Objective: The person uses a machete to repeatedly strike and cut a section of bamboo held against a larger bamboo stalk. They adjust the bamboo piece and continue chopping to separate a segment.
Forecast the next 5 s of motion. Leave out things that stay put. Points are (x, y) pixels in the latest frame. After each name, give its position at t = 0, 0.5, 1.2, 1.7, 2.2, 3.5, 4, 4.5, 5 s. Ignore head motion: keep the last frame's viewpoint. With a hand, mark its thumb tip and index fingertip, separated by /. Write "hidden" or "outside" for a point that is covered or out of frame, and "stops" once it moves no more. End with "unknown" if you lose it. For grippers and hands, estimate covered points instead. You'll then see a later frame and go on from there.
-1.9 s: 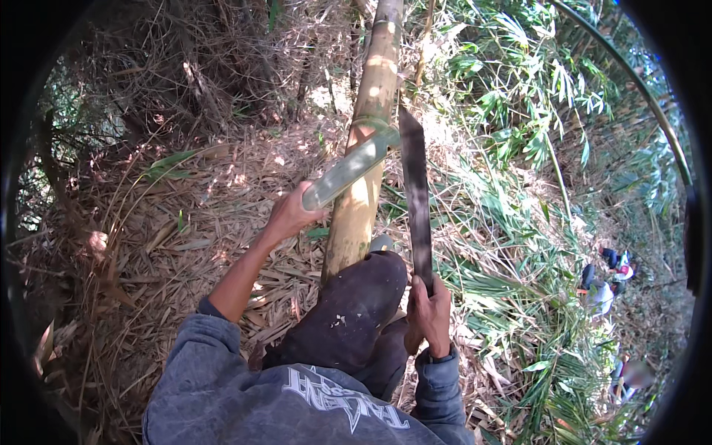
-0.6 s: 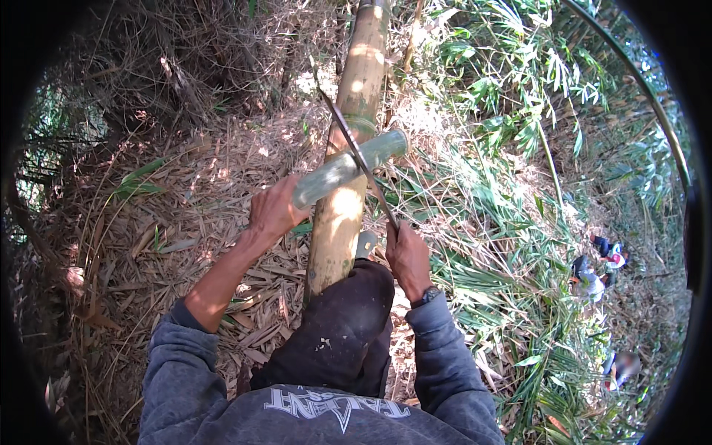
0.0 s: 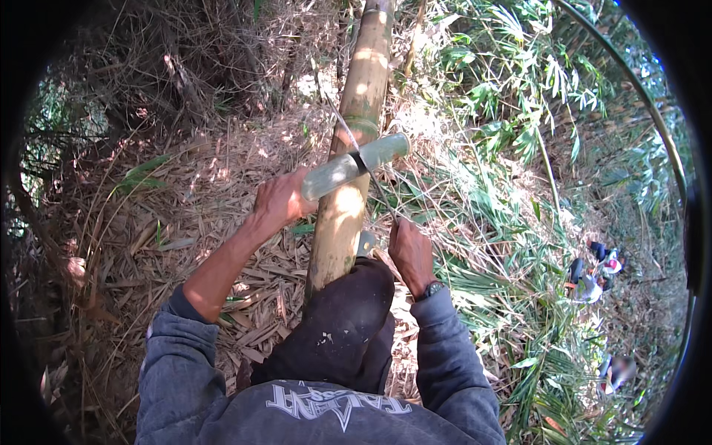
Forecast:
machete with wooden handle: (366, 169) (368, 175) (380, 166) (376, 150) (366, 170) (360, 140) (349, 157) (382, 166) (381, 152)
short green bamboo tube: (355, 165) (357, 169) (351, 169) (349, 166) (357, 169) (352, 167) (352, 168) (343, 167) (338, 169)
right hand: (393, 229)/(399, 230) (391, 232)/(396, 233) (390, 215)/(392, 227) (391, 217)/(392, 213) (388, 223)/(393, 224) (383, 229)/(388, 218) (381, 236)/(385, 219) (387, 230)/(386, 237) (386, 217)/(384, 224)

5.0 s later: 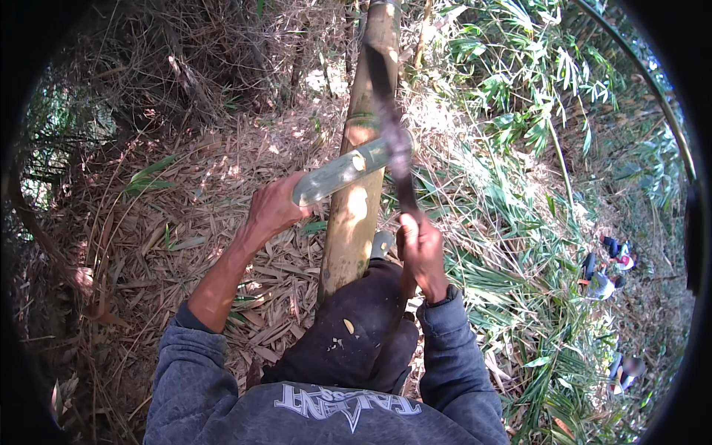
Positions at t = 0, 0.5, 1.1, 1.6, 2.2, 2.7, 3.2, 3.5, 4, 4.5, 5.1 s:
machete with wooden handle: (396, 149) (366, 155) (352, 153) (351, 155) (371, 172) (385, 164) (380, 167) (388, 150) (381, 165) (467, 201) (471, 327)
short green bamboo tube: (350, 167) (359, 165) (357, 166) (358, 167) (366, 166) (362, 166) (361, 166) (363, 165) (364, 165) (358, 132) (330, 157)
left hand: (314, 207)/(309, 174) (316, 210)/(310, 181) (320, 212)/(311, 182) (318, 212)/(310, 184) (323, 212)/(315, 182) (320, 209)/(314, 177) (320, 209)/(313, 179) (323, 209)/(314, 180) (322, 207)/(314, 176) (307, 181)/(293, 146) (281, 175)/(280, 137)
right hand: (402, 218)/(399, 225) (396, 228)/(399, 211) (391, 230)/(397, 218) (392, 234)/(397, 218) (402, 231)/(407, 226) (403, 224)/(405, 233) (396, 221)/(400, 230) (404, 216)/(403, 224) (397, 219)/(398, 230) (450, 266)/(445, 259) (445, 360)/(433, 365)

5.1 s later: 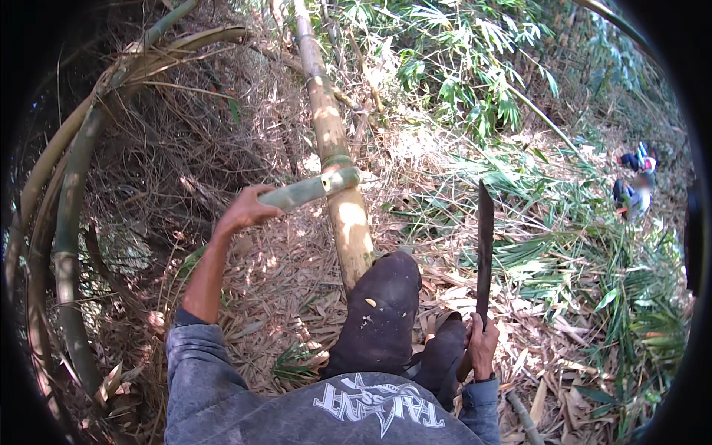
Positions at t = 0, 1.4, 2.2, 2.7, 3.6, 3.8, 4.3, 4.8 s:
machete with wooden handle: (485, 273) (486, 312) (472, 303) (457, 298) (452, 298) (453, 298) (448, 292) (445, 278)
short green bamboo tube: (310, 190) (332, 140) (295, 224) (303, 227) (333, 224) (336, 226) (341, 208) (348, 205)
left hand: (283, 210)/(277, 192) (347, 97)/(321, 79) (264, 243)/(279, 250) (279, 247)/(303, 253) (341, 253)/(345, 249) (340, 253)/(349, 247) (341, 258)/(324, 234) (323, 249)/(313, 223)
right hand: (477, 313)/(471, 324) (475, 348)/(467, 355) (465, 337)/(459, 340) (452, 331)/(447, 337) (449, 335)/(445, 339) (449, 335)/(445, 339) (445, 329)/(442, 337) (444, 316)/(442, 321)

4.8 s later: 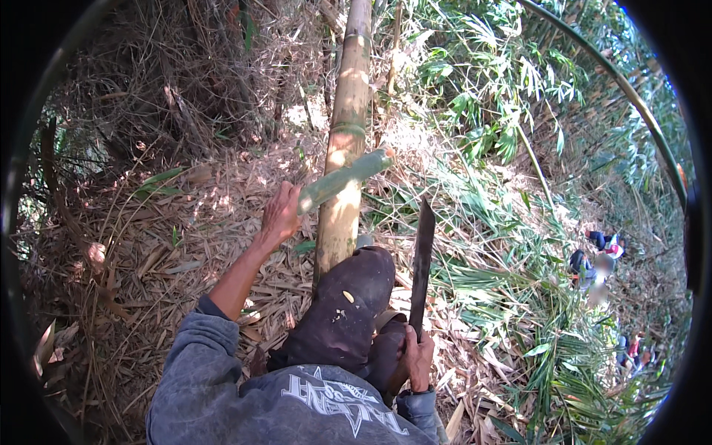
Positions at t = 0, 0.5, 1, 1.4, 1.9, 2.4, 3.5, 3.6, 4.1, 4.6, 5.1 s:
machete with wooden handle: (419, 289) (419, 269) (417, 275) (421, 277) (426, 284) (424, 284) (423, 285) (424, 285) (423, 286) (423, 284) (429, 284)
left hand: (300, 215)/(301, 185) (297, 217)/(299, 190) (303, 218)/(296, 190) (306, 218)/(296, 192) (313, 216)/(305, 200) (323, 218)/(316, 210) (329, 219)/(308, 209) (327, 218)/(306, 208) (331, 218)/(310, 207) (326, 214)/(312, 207) (332, 214)/(348, 219)
right hand: (409, 326)/(402, 328) (410, 308)/(403, 319) (407, 311)/(400, 315) (409, 315)/(401, 318) (411, 321)/(404, 326) stops

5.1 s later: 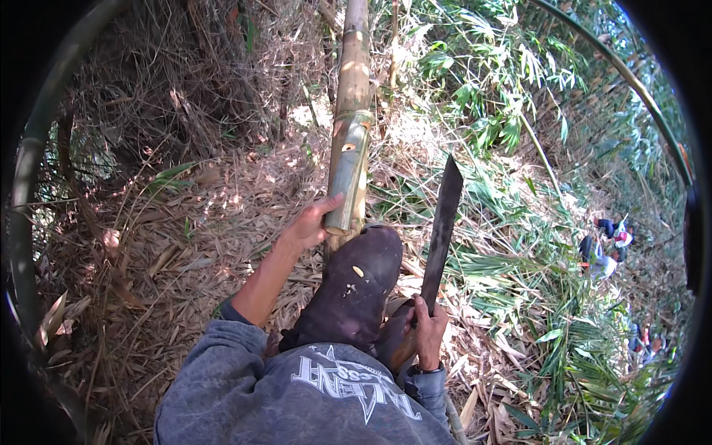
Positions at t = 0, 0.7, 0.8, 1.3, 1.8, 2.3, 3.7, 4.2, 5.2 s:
machete with wooden handle: (436, 258) (451, 277) (450, 275) (459, 262) (446, 254) (442, 257) (403, 168) (347, 172) (338, 155)
short green bamboo tube: (348, 172) (376, 208) (382, 210) (390, 201) (363, 221) (361, 232) (317, 208) (314, 213) (312, 219)
left hand: (338, 192)/(354, 198) (338, 271)/(352, 243) (339, 274)/(353, 242) (361, 269)/(380, 247) (363, 245)/(389, 244) (373, 270)/(397, 253) (332, 218)/(322, 192) (331, 216)/(319, 199) (328, 221)/(318, 203)
right hand: (420, 297)/(411, 302) (424, 311)/(417, 312) (424, 311)/(418, 307) (423, 300)/(422, 288) (403, 298)/(411, 279) (394, 297)/(402, 282) (420, 230)/(422, 221) (380, 205)/(386, 204) (378, 201)/(381, 199)

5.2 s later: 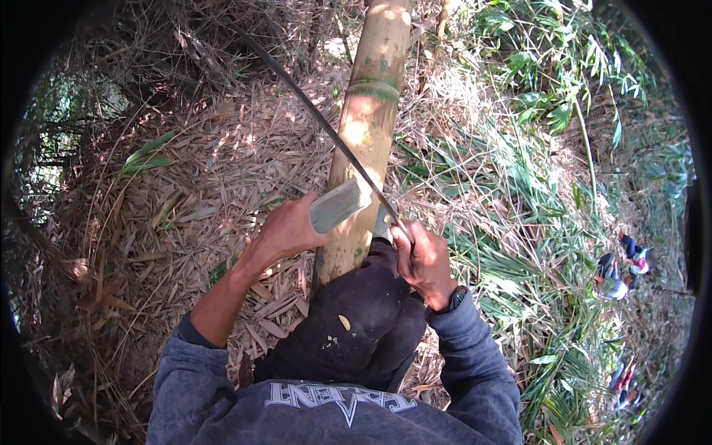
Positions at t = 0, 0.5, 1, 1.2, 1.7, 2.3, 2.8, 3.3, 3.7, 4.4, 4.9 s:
machete with wooden handle: (346, 152) (342, 163) (356, 179) (347, 164) (339, 161) (360, 169) (340, 177) (351, 173) (384, 173) (498, 337) (488, 384)
short green bamboo tube: (303, 231) (303, 231) (303, 232) (300, 234) (299, 233) (298, 236) (297, 236) (297, 236) (295, 236) (357, 320) (325, 375)
left hand: (324, 239)/(315, 206) (323, 236)/(315, 201) (328, 237)/(315, 208) (328, 235)/(313, 209) (326, 236)/(312, 208) (329, 238)/(311, 210) (330, 237)/(310, 209) (328, 237)/(310, 209) (326, 239)/(311, 207) (361, 341)/(378, 302) (328, 399)/(359, 323)
right hand: (393, 233)/(398, 230) (396, 235)/(396, 228) (396, 231)/(401, 228) (392, 234)/(396, 231) (390, 232)/(396, 232) (396, 235)/(401, 234) (391, 247)/(394, 240) (396, 239)/(402, 238) (408, 245)/(408, 246) (398, 388)/(416, 353) (393, 413)/(413, 386)

